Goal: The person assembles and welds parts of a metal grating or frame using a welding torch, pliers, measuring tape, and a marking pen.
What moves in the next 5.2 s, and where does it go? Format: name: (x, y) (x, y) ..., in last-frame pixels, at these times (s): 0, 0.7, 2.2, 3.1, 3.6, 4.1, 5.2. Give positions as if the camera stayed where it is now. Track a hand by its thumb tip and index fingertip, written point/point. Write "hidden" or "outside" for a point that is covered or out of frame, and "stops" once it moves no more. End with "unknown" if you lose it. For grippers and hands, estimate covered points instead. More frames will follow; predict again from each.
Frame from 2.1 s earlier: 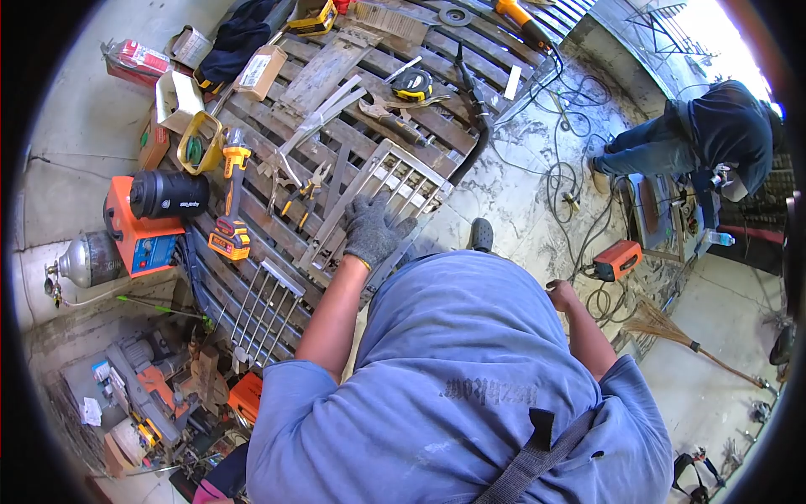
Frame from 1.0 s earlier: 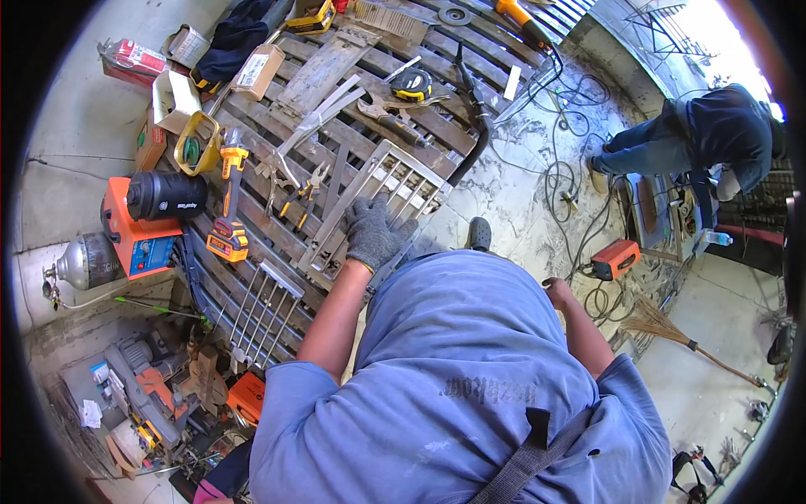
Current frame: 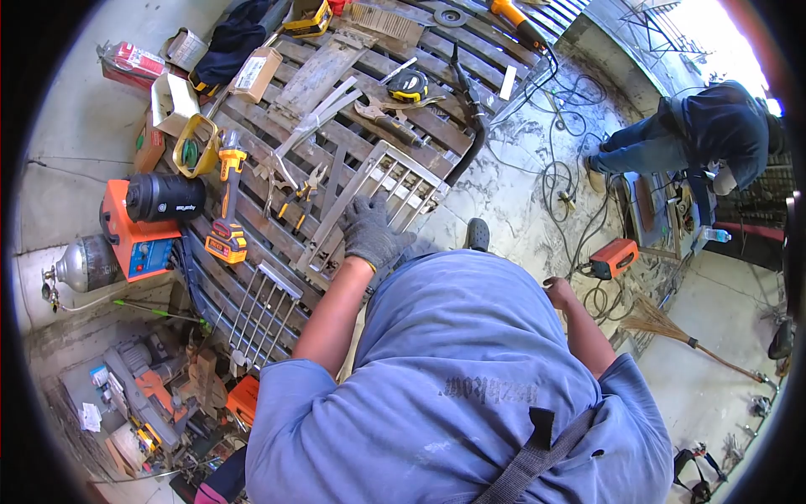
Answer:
rectangular steel grate with frame and rods: (373, 220) (371, 219) (344, 198) (329, 198) stops
short flat metal strip: (508, 82) (508, 82) (511, 73) (347, 97) (323, 104) (320, 106) (315, 107)
left hand: (410, 237)/(380, 192) (420, 240)/(379, 192) (352, 223)/(355, 173) (337, 211)/(349, 172) stops
right hand: (538, 289)/(544, 283) (536, 282)/(539, 276) (509, 73)/(505, 71) (375, 99)/(371, 85) (357, 103)/(344, 91) stops

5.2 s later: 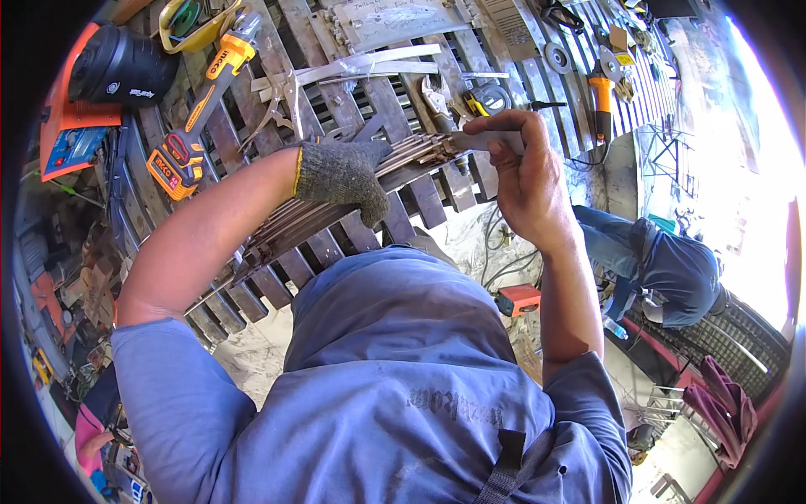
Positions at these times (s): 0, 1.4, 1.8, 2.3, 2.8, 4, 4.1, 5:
left hand: (372, 223)/(392, 171) (371, 227)/(387, 174) (370, 224)/(386, 170) (370, 223)/(386, 169) (363, 221)/(386, 172) (367, 220)/(388, 156) stops

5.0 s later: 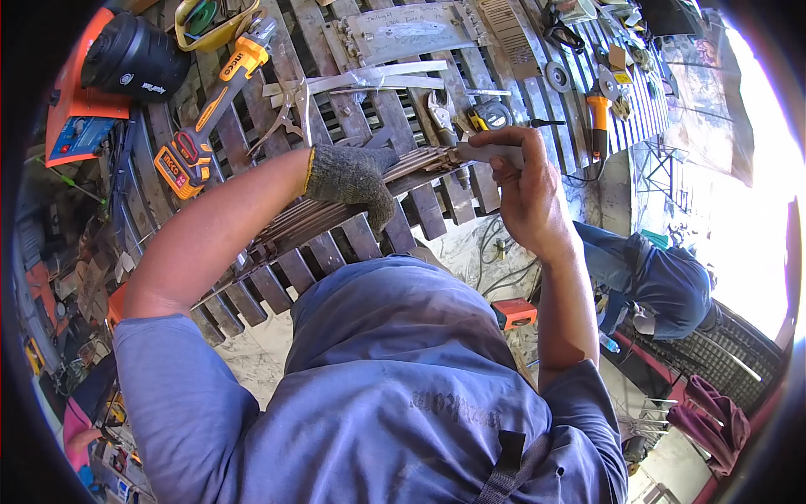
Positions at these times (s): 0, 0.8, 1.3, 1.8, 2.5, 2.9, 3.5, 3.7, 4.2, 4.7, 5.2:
rectangular steel grate with frame and rods: (350, 199) (349, 197) (368, 185) (370, 195) (362, 197) (359, 197) (365, 189) (364, 221) (355, 246) stops
short flat metal strip: (489, 154) (486, 152) (529, 126) (521, 133) (497, 151) (504, 156) (545, 197) (569, 265) (533, 342) (511, 337) (486, 300)
left hand: (374, 231)/(395, 173) (373, 227)/(395, 177) (363, 227)/(389, 162) (368, 242)/(386, 176) (363, 230)/(384, 181) (368, 231)/(390, 172) (359, 221)/(387, 173) (381, 255)/(408, 208) (364, 283)/(403, 245) stops
right hand: (496, 155)/(487, 137) (494, 156)/(490, 135) (530, 139)/(544, 110) (521, 151)/(532, 130) (497, 166)/(505, 141) (498, 171)/(495, 142) (545, 206)/(552, 185) (565, 274)/(571, 260) (543, 349)/(546, 342) (517, 343)/(526, 338) (488, 304)/(504, 300)

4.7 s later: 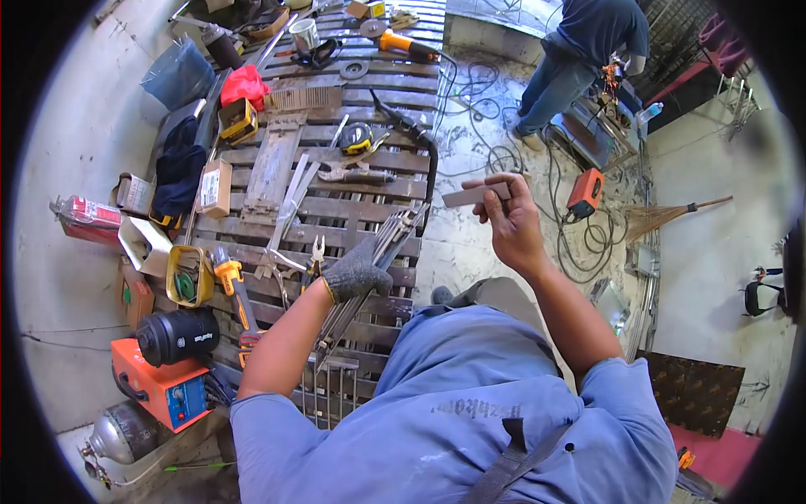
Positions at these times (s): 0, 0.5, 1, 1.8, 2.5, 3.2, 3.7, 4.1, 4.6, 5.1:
rectangular steel grate with frame and rods: (365, 280) (363, 280) (365, 277) (370, 271) (363, 267) (360, 263) (359, 260) (360, 261) (359, 256) (367, 264)
short flat metal strip: (475, 195) (424, 203) (423, 202) (441, 182) (397, 173) (384, 174) (374, 174) (375, 174) (415, 157) (460, 175)
left hand: (385, 287)/(386, 250) (384, 284)/(388, 250) (387, 283)/(394, 250) (387, 277)/(391, 247) (384, 272)/(380, 243) (378, 272)/(379, 229) (380, 269)/(380, 230) (379, 272)/(380, 232) (376, 266)/(379, 229) (384, 271)/(378, 230)
right hand: (484, 192)/(485, 182) (433, 203)/(431, 188) (427, 202)/(426, 191) (441, 182)/(444, 170) (404, 174)/(405, 162) (405, 181)/(386, 156) (391, 174)/(379, 158) (390, 175)/(379, 159) (431, 147)/(433, 139) (477, 165)/(478, 165)

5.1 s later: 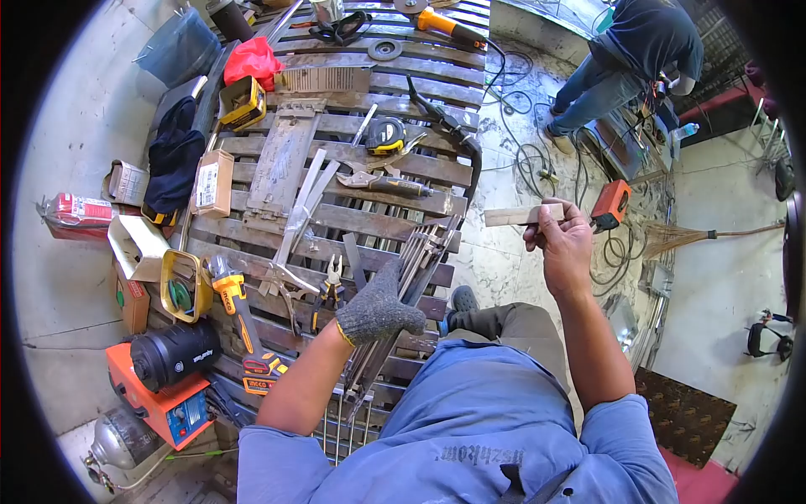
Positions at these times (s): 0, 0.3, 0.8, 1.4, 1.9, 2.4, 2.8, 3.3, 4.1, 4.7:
rectangular steel grate with frame and rods: (397, 309) (398, 308) (392, 302) (395, 305) (402, 307) (416, 313) (390, 292) stops
short flat metal strip: (521, 215) (513, 210) (448, 188) stops
left hand: (420, 326)/(410, 263) (424, 326)/(411, 266) (413, 325)/(402, 264) (419, 328)/(404, 276) (434, 319)/(410, 275) (447, 333)/(414, 283) (441, 314)/(383, 265) (440, 294)/(388, 266) (375, 264)/(374, 261) (327, 246)/(324, 242)
right hand: (543, 205)/(542, 202) (527, 198)/(527, 196) (447, 179)/(455, 157) (428, 159)/(425, 150) (401, 245)/(390, 256) (398, 237)/(384, 246) (468, 191)/(452, 181) (530, 263)/(522, 252) (575, 306)/(572, 297) (563, 307)/(559, 299)

